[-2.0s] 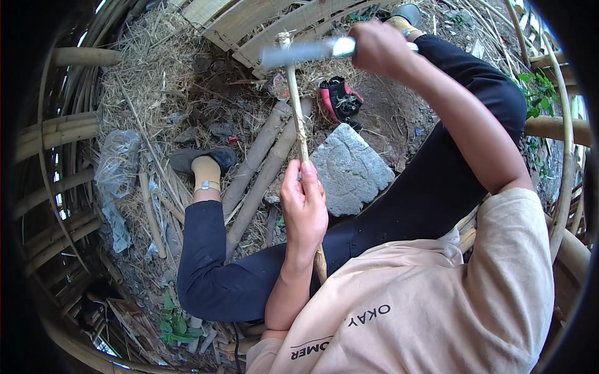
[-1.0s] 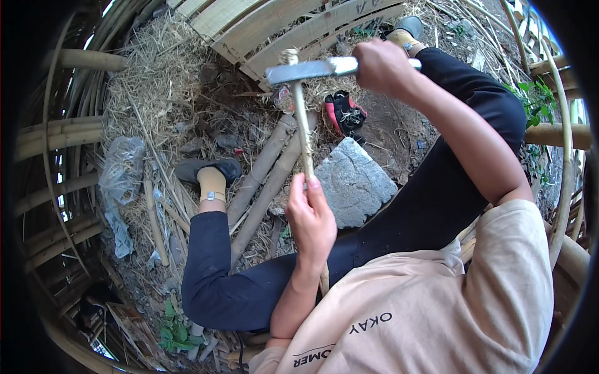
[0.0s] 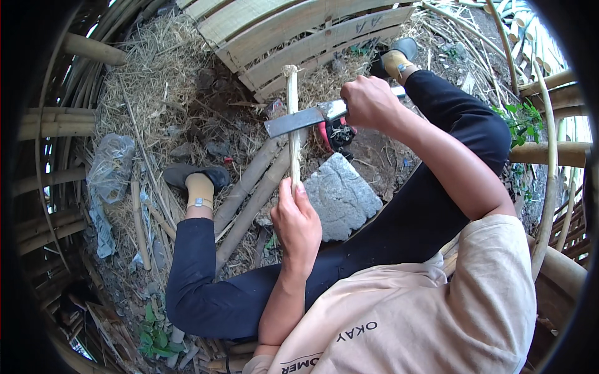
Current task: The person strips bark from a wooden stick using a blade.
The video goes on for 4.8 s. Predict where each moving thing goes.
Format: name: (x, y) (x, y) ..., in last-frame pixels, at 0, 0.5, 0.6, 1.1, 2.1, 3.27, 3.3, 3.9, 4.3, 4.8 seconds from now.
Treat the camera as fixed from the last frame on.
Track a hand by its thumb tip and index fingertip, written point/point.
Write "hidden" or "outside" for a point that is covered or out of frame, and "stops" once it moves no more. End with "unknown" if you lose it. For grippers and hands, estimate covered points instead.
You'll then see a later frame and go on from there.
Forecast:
wooden stick: (296, 184) (281, 187) (285, 187) (290, 189) (305, 183) (298, 180) (296, 180) (293, 180) (291, 180) (300, 180)
broad steel knife: (328, 111) (341, 77) (325, 100) (327, 101) (340, 68) (334, 83) (329, 88) (335, 70) (342, 57) (337, 70)
left hand: (298, 185)/(296, 183) (285, 184)/(285, 183) (286, 185)/(286, 184) (295, 190)/(296, 191) (309, 191)/(317, 202) (301, 185)/(312, 195) (298, 185)/(309, 194) (292, 182)/(305, 190) (291, 183)/(303, 191) (301, 181)/(311, 186)
right hand: (354, 110)/(356, 106) (356, 83)/(351, 76) (349, 101)/(345, 94) (351, 101)/(351, 97) (359, 78)/(354, 68) (353, 87)/(343, 77) (351, 92)/(341, 83) (350, 84)/(347, 76) (340, 67)/(348, 65) (330, 87)/(352, 87)

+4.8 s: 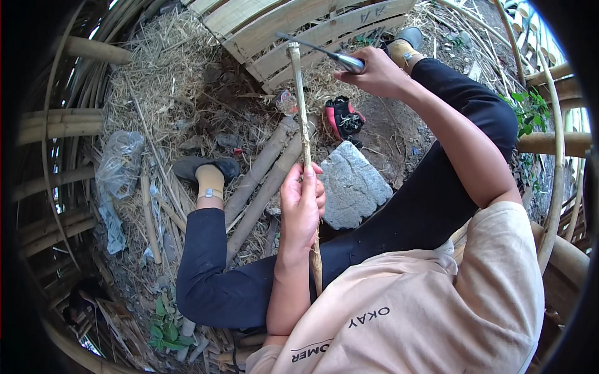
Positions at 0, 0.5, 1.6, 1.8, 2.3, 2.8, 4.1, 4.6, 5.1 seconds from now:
wooden stick: (308, 166) (297, 171) (300, 171) (300, 170) (301, 174) (317, 182) (318, 184) (298, 176) (306, 180)
broad steel knife: (341, 59) (337, 58) (327, 120) (327, 100) (326, 122) (339, 115) (343, 85) (323, 127) (330, 126)
left hand: (309, 167)/(319, 173) (301, 171)/(301, 170) (301, 169)/(314, 174) (302, 169)/(314, 174) (304, 170)/(308, 172) (321, 174)/(321, 179) (318, 181)/(315, 180) (300, 170)/(303, 173) (316, 168)/(316, 177)
right hand: (335, 75)/(357, 75) (332, 81)/(357, 82) (353, 109)/(350, 101) (347, 108)/(350, 102) (349, 125)/(351, 117) (362, 113)/(365, 109) (357, 90)/(364, 88) (341, 128)/(340, 121) (351, 126)/(352, 120)

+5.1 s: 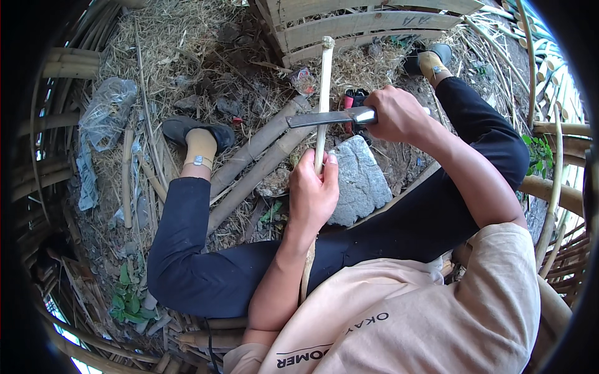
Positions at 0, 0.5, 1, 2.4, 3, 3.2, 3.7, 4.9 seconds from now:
wooden stick: (318, 166) (316, 169) (304, 158) (321, 150) (319, 146) (317, 145) (298, 146) (315, 142)
broad steel knife: (353, 116) (351, 109) (356, 99) (393, 58) (363, 95) (390, 54) (368, 77) (353, 115)
left hand: (333, 157)/(329, 166) (334, 159)/(327, 169) (310, 147)/(317, 163) (316, 152)/(329, 172) (312, 153)/(327, 169) (309, 151)/(323, 169) (286, 151)/(307, 172) (317, 155)/(329, 167)
right hand: (376, 123)/(377, 117) (374, 110)/(373, 101) (375, 102)/(376, 97) (402, 70)/(394, 52) (384, 101)/(377, 90) (390, 67)/(393, 64) (376, 88)/(381, 77) (378, 119)/(375, 110)

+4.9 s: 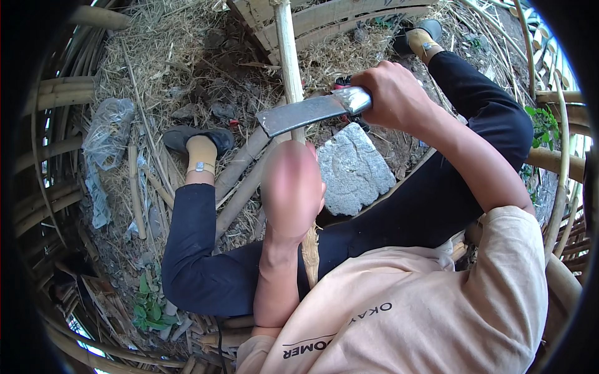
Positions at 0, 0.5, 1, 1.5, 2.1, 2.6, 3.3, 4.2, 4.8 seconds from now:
wooden stick: (299, 137) (295, 142) (303, 145) (295, 143) (299, 145) (284, 140) (297, 139) (298, 131) (322, 141)
broad steel knife: (340, 103) (338, 96) (403, 18) (346, 97) (363, 30) (356, 80) (340, 91) (344, 102) outside
left hand: (302, 149)/(316, 160) (296, 155)/(313, 165) (302, 159)/(318, 172) (292, 155)/(308, 164) (296, 161)/(314, 172) (278, 158)/(298, 171) (297, 159)/(315, 171) (284, 167)/(310, 186) (313, 174)/(329, 190)
right hand: (366, 104)/(361, 95) (356, 89)/(353, 80) (394, 30)/(395, 26) (370, 97)/(361, 86) (382, 43)/(376, 26) (372, 83)/(357, 69) (364, 87)/(360, 74) (362, 95)/(350, 82) (402, 7)/(413, 10)

